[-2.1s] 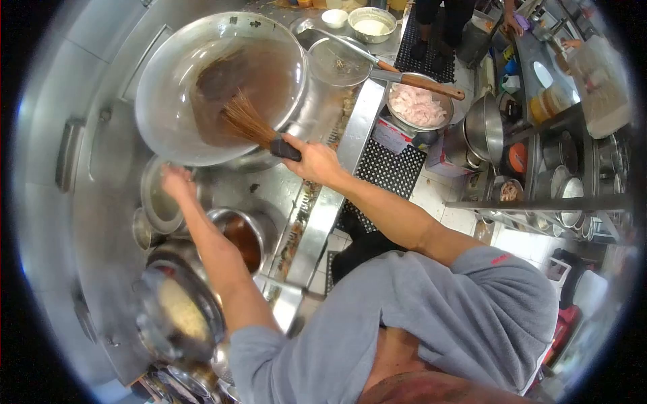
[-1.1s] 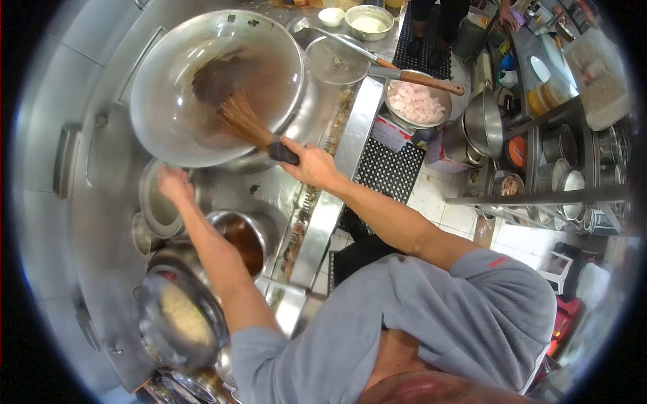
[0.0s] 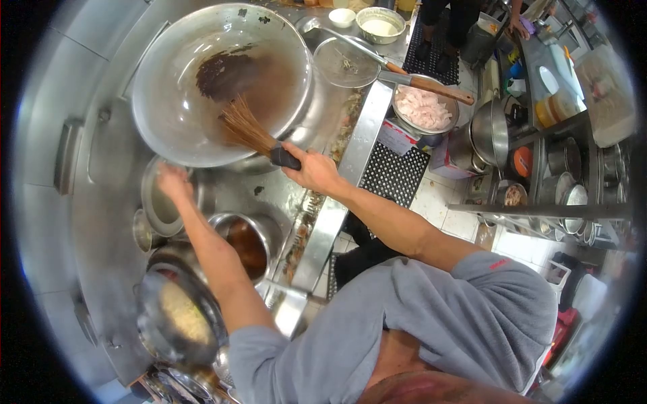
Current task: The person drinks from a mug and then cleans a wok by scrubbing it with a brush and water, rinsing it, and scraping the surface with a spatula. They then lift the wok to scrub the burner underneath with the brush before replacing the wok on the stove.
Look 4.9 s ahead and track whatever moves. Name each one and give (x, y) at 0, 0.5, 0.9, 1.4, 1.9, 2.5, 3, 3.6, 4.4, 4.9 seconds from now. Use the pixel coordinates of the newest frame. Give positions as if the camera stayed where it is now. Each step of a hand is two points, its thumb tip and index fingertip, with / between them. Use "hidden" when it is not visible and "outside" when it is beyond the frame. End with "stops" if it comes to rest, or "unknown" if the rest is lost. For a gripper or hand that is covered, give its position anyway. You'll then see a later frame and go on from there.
large steel wok: (221, 85) (226, 88) (238, 89) (247, 87) stops
bamboo wok brush: (259, 137) (328, 123) (406, 87) (406, 48) (404, 43) (409, 53) (407, 54) (408, 61) (401, 62) (396, 60)
left hand: (160, 162)/(169, 168) (173, 175)/(183, 176) (217, 180)/(228, 177) (280, 156)/(288, 147) (289, 142)/(291, 153) (236, 75)/(232, 62) (230, 84)/(235, 76) (228, 86)/(231, 81) (223, 97)/(228, 92) (222, 102)/(226, 98)
right hand: (286, 172)/(286, 143) (360, 152)/(358, 134) (435, 112)/(427, 102) (432, 60)/(422, 56) (431, 59)/(424, 55) (434, 73)/(435, 71) (433, 73)/(433, 69) (433, 79)/(434, 77) (425, 78)/(426, 72) (422, 74)/(422, 71)

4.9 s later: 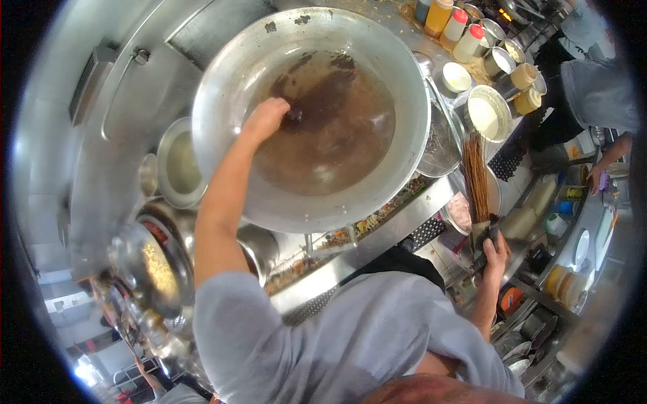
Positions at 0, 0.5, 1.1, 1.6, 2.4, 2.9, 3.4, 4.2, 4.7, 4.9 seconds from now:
bamboo wok brush: (478, 198) (478, 199) (479, 198) (481, 198) (473, 199) (472, 197) (475, 196) (503, 220) (484, 197) (481, 197)
dark clump of burnt residue: (293, 116) (286, 127) (278, 137) (284, 120) (286, 121) (281, 130) (275, 143) (429, 146) stops
left hand: (278, 114)/(286, 112) (269, 127)/(277, 123) (266, 139)/(275, 136) (272, 128)/(287, 102) (273, 117)/(282, 113) (269, 131)/(279, 125) (271, 145)/(274, 132) (372, 48)/(368, 45) (283, 84)/(290, 75) (280, 84)/(285, 79)
right hand: (486, 240)/(491, 223) (485, 240)/(486, 224) (489, 239)/(491, 222) (489, 238)/(492, 222) (483, 237)/(487, 221) (483, 234)/(484, 219) (484, 232)/(486, 216) (503, 256)/(504, 244) (490, 238)/(494, 224) (487, 237)/(491, 222)

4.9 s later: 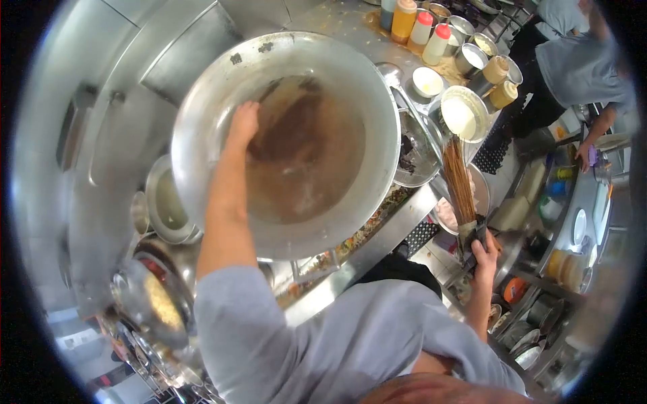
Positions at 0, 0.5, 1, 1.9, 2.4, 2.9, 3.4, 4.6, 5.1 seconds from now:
bamboo wok brush: (463, 202) (461, 199) (377, 160) (305, 116) (283, 138) (282, 149) (262, 167) (237, 149) (250, 163)
left hand: (251, 114)/(257, 108) (262, 119)/(261, 103) (287, 159)/(284, 156) (290, 188)/(258, 169) (288, 188)/(259, 167) (278, 189)/(260, 168) (272, 190)/(261, 179) (274, 186)/(264, 181) (276, 189)/(266, 184)
right hand: (473, 241)/(477, 225) (474, 240)/(476, 223) (429, 188)/(415, 152) (339, 117)/(328, 106) (314, 139)/(299, 121) (305, 158)/(295, 141) (288, 170)/(279, 152) (264, 153)/(256, 136) (276, 172)/(264, 155)

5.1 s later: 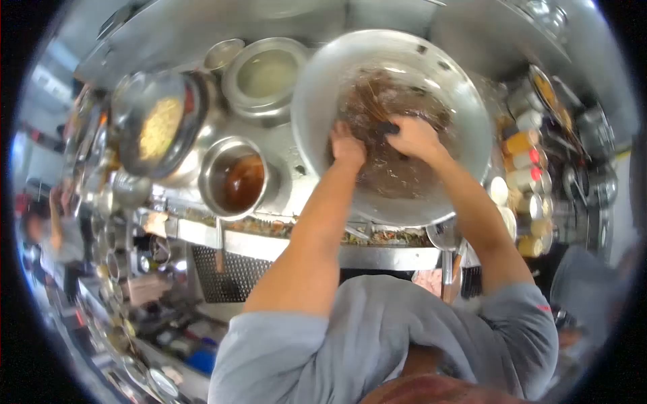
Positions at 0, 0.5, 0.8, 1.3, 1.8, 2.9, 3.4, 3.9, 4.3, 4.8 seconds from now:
bamboo wok brush: (380, 115) (395, 137) (389, 129) (409, 127) (430, 141) (461, 134) (438, 134) (426, 124) (413, 119) (399, 153)
left hand: (361, 150)/(354, 139) (363, 145)/(354, 132) (357, 149)/(351, 136) (356, 157)/(351, 146) (360, 157)/(356, 141) (354, 156)/(350, 144) (359, 158)/(355, 142) (354, 153)/(351, 144) (356, 157)/(351, 147) (350, 166)/(349, 162)
right hand: (392, 139)/(392, 122) (413, 153)/(413, 135) (402, 151)/(399, 130) (425, 143)/(422, 126) (447, 161)/(445, 143) (482, 147)/(483, 138) (453, 130)/(456, 128) (443, 140)/(442, 130) (425, 136)/(427, 119) (411, 161)/(408, 145)

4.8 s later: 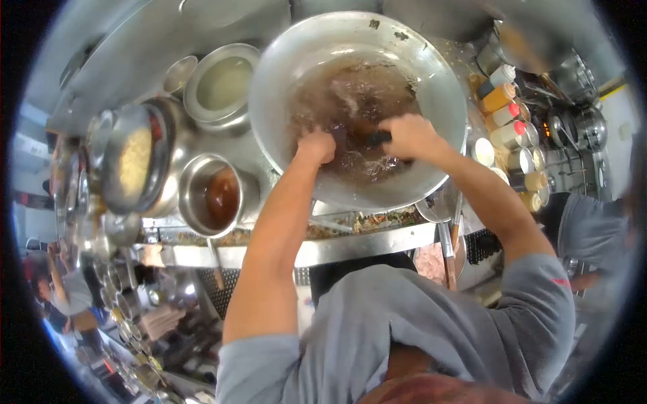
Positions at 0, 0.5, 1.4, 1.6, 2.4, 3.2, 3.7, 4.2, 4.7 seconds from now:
bamboo wok brush: (368, 135) (363, 105) (341, 107) (380, 129) (388, 143) (389, 117) (383, 119) (358, 123) (351, 97)
left hand: (323, 158)/(321, 154) (320, 169)/(321, 167) (324, 172)/(321, 167) (323, 172)/(320, 167) (320, 180)/(319, 174) (324, 167)/(325, 165) stops
right hand: (381, 141)/(376, 124) (378, 118)/(377, 103) (348, 114)/(352, 94) (392, 135)/(386, 115) (408, 158)/(392, 130) (405, 134)/(404, 119) (397, 137)/(398, 120) (372, 137)/(373, 119) (364, 104)/(366, 88)

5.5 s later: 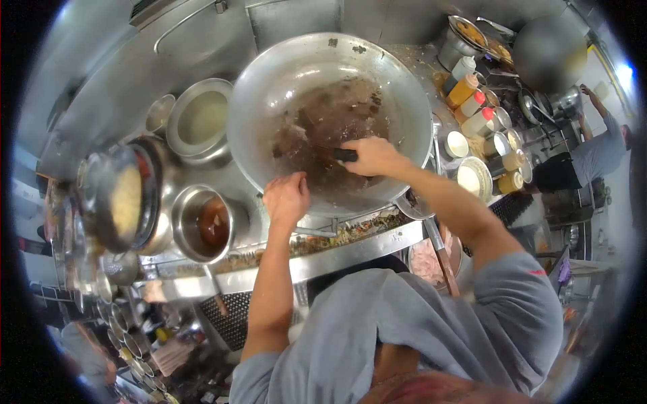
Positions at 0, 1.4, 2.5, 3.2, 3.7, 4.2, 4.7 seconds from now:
large steel wok: (330, 124) (345, 124) (309, 116) (310, 100) (310, 99) (308, 98) (303, 97)
bamboo wok brush: (329, 153) (436, 148) (381, 217) (338, 211) (338, 212) (341, 213) (339, 221)
left hand: (302, 179)/(302, 178) (290, 217)/(304, 222) (194, 121)/(198, 131) (207, 94)/(205, 104) (210, 101)/(206, 105) (208, 109)/(208, 107) (206, 127)/(205, 126)
right hand: (348, 167)/(345, 151) (461, 172)/(457, 157) (385, 252)/(394, 234) (335, 249)/(352, 229) (335, 248)/(354, 229) (338, 247)/(357, 227) (333, 257)/(349, 242)

